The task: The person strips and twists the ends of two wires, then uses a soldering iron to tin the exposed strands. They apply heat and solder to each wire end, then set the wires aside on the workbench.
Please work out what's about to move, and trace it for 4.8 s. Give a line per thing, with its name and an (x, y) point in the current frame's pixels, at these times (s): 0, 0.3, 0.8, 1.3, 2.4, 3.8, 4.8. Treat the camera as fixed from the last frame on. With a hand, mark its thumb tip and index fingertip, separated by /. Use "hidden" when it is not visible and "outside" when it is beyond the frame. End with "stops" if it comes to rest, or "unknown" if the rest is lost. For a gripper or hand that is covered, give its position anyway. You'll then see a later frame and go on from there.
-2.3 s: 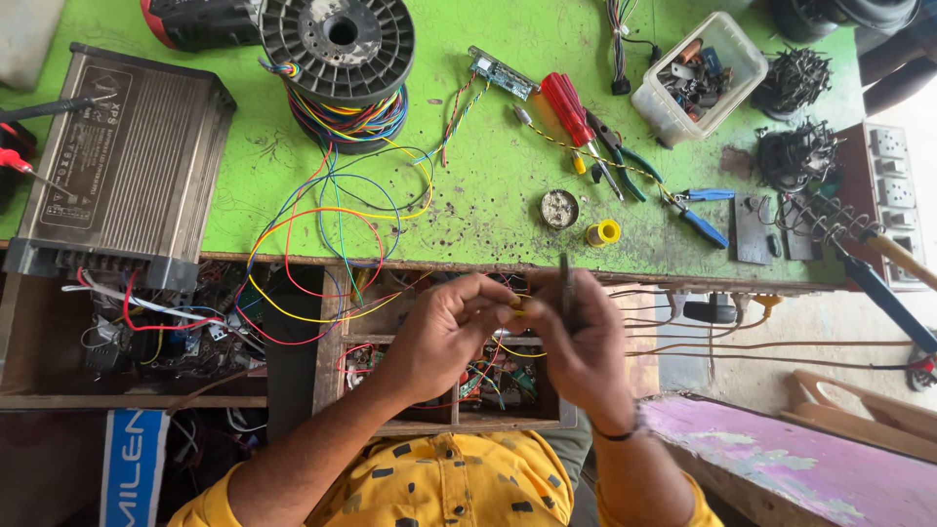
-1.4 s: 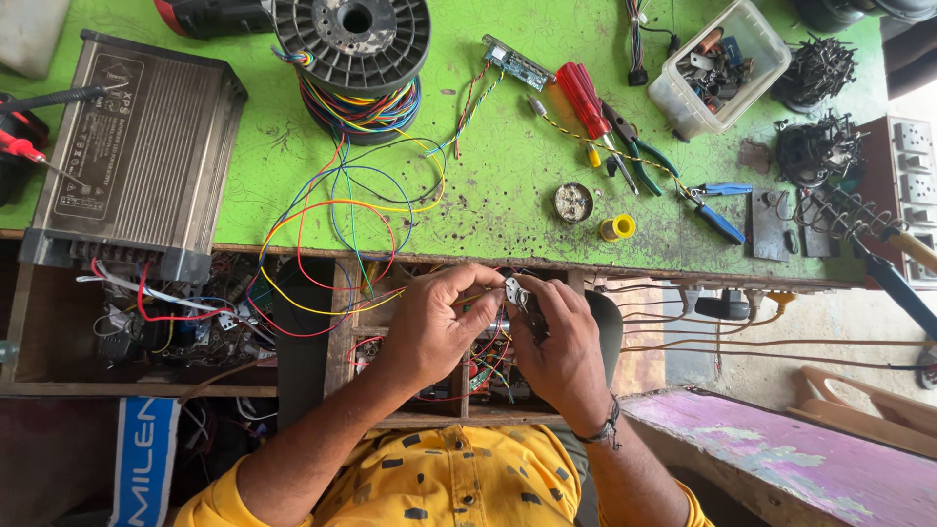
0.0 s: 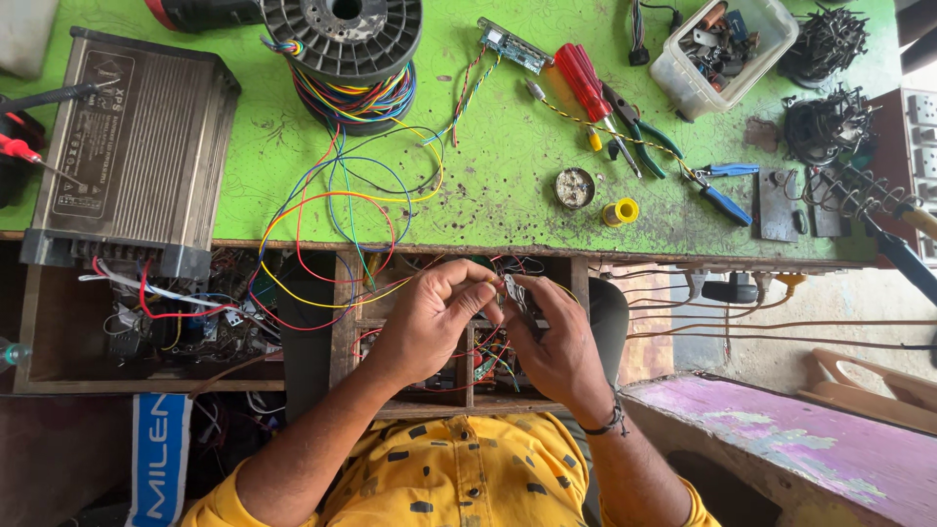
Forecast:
pink and black wire stripper: (524, 305) (518, 306) (517, 311) (516, 311) (696, 190) stops
red and yellow wires: (471, 287) (468, 287) (468, 289) (467, 290) (463, 232) (475, 230) (485, 222)
yellow plug cap: (594, 142) (594, 142) (594, 142) (594, 142) hidden hidden (509, 219)
small metal plug: (590, 130) (590, 130) (590, 130) (590, 130) hidden hidden (523, 225)
left hand: (496, 286)/(503, 289) (491, 288)/(497, 291) (492, 289)/(496, 289) (495, 292)/(496, 293) (488, 246)/(490, 231) (514, 239)/(505, 245) (518, 233)/(515, 216)
right hand: (513, 316)/(514, 279) (511, 318)/(507, 283) (506, 322)/(505, 300) (513, 323)/(517, 313) (589, 136)/(599, 124) (514, 257)/(523, 249) (518, 239)/(527, 232)

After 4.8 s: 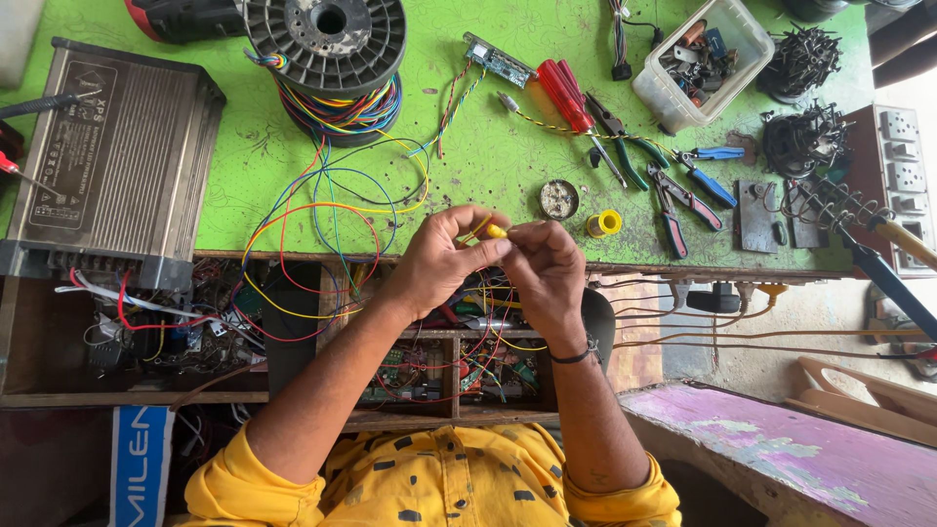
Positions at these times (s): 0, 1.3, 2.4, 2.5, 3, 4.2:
red and yellow wires: (471, 234) (442, 152) (438, 163) (432, 167) (438, 194) (439, 203)
yellow plug cap: (495, 231) (509, 185) stops
small metal plug: (509, 237) (519, 196) (479, 192) stops
round flux tin: (558, 199) (558, 199) (571, 180) (524, 201) (487, 205) (483, 213)
left hand: (504, 245)/(502, 228) (496, 140)/(463, 140) (449, 166)/(442, 177) (439, 169)/(434, 177) (451, 187)/(446, 193) (465, 202)/(450, 205)
right hand: (505, 250)/(514, 244) (518, 203)/(519, 192) (542, 197)/(582, 152) (506, 213)/(536, 167) (479, 229)/(503, 185) (475, 243)/(497, 189)

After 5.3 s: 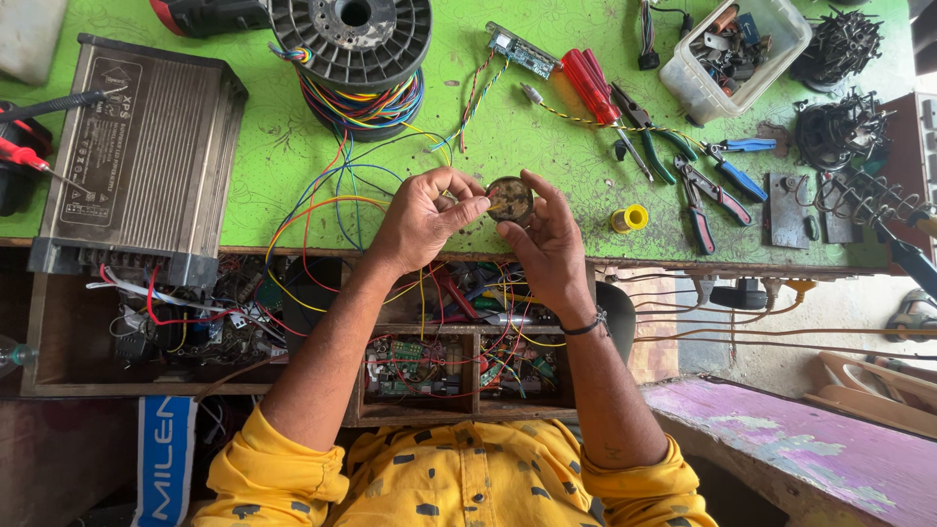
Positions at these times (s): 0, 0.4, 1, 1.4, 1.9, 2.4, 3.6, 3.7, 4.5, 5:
red and yellow wires: (460, 202) (457, 201) (457, 184) (457, 191) (453, 204) (447, 202) (445, 203) stops
small metal plug: (498, 187) (498, 187) (498, 187) (491, 193) (486, 205) (472, 202) (470, 203) stops
round flux tin: (508, 199) (505, 205) (559, 175) stops
yellow solder spool: (630, 218) (630, 218) (630, 218) (630, 218) (630, 218) (630, 218) (616, 214) (611, 213) (601, 218) (601, 218)
blue soldering iron: (902, 255) (902, 255) (902, 255) (902, 255) (902, 255) (902, 255) (902, 255) (902, 255) (902, 255) outside
left hand: (484, 204)/(471, 210) (483, 201)/(469, 209) (473, 189)/(473, 193) (473, 195)/(469, 198) (459, 198)/(439, 206) (453, 198)/(434, 201) (448, 200)/(429, 201) stops
right hand: (501, 229)/(523, 173) (500, 235)/(520, 180) (549, 191)/(592, 156) (501, 198)/(502, 179) (496, 212)/(496, 199) (494, 209)/(489, 198) (602, 225)/(619, 198) (600, 229)/(619, 200) (847, 306)/(835, 288) outside

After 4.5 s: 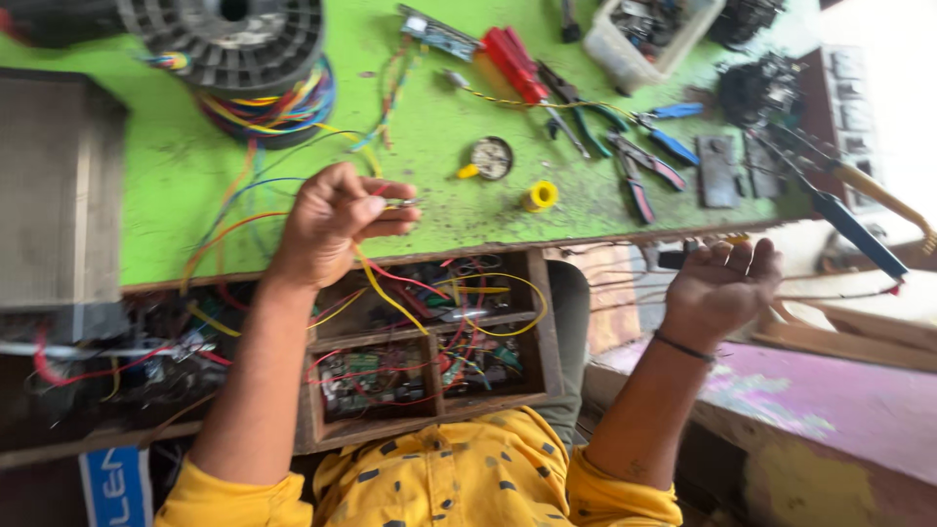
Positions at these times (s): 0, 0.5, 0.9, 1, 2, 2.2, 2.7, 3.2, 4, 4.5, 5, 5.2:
blue soldering iron: (832, 214) (854, 246) (667, 272) (661, 269) (644, 265) (642, 264) (491, 318) (400, 303) (393, 300) stops
right hand: (777, 254)/(766, 237) (920, 279)/(920, 286) (732, 282)/(713, 287) (728, 276)/(709, 281) (717, 271)/(701, 274) (716, 271)/(700, 272) (634, 345)/(620, 313) (566, 314)/(560, 292) stops

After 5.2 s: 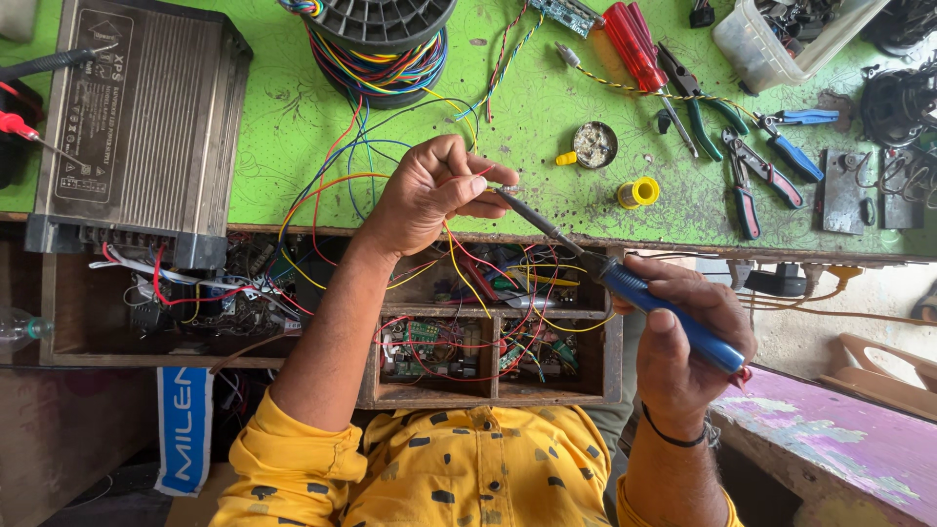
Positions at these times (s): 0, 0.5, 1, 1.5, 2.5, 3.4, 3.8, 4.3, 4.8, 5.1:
red and yellow wires: (474, 179) (475, 184) (484, 190) (493, 180) (481, 187) (482, 192) (483, 196) stops
small metal plug: (499, 186) (504, 189) (513, 202) (523, 186) (510, 187) (509, 191) stops
blue soldering iron: (618, 280) (649, 167) (587, 140) (608, 134) (595, 134) (612, 141) (744, 265) (795, 322) (769, 306) (756, 288)
left hand: (480, 177)/(459, 181) (478, 178)/(457, 178) (483, 186)/(469, 193) (506, 193)/(510, 174) (489, 187)/(477, 190) (491, 195)/(477, 195) (492, 202)/(477, 201) stops
right hand: (665, 315)/(655, 291) (575, 209)/(586, 186) (520, 210)/(521, 188) (531, 192)/(540, 182) (516, 196)/(530, 181) (548, 188)/(551, 179) (767, 329)/(785, 294) (855, 364)/(855, 354) (821, 318)/(813, 317) (807, 300)/(802, 296)

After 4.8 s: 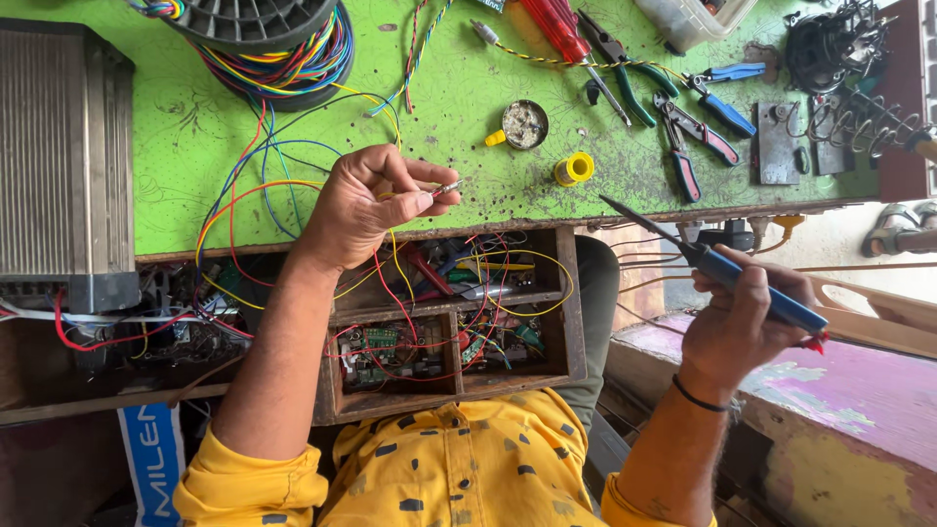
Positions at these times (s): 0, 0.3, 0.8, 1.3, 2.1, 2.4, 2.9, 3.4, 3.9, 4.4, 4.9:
blue soldering iron: (713, 263) (699, 248) (697, 245) (718, 267) (568, 279) stops
right hand: (761, 270)/(754, 270) (746, 254)/(742, 251) (743, 251)/(737, 248) (766, 279)/(761, 269) (595, 308)/(609, 284) (591, 303)/(603, 279) (589, 295)/(601, 279) (604, 304)/(613, 282) (588, 294)/(596, 271) (604, 301)/(618, 277) (595, 297)/(606, 274)

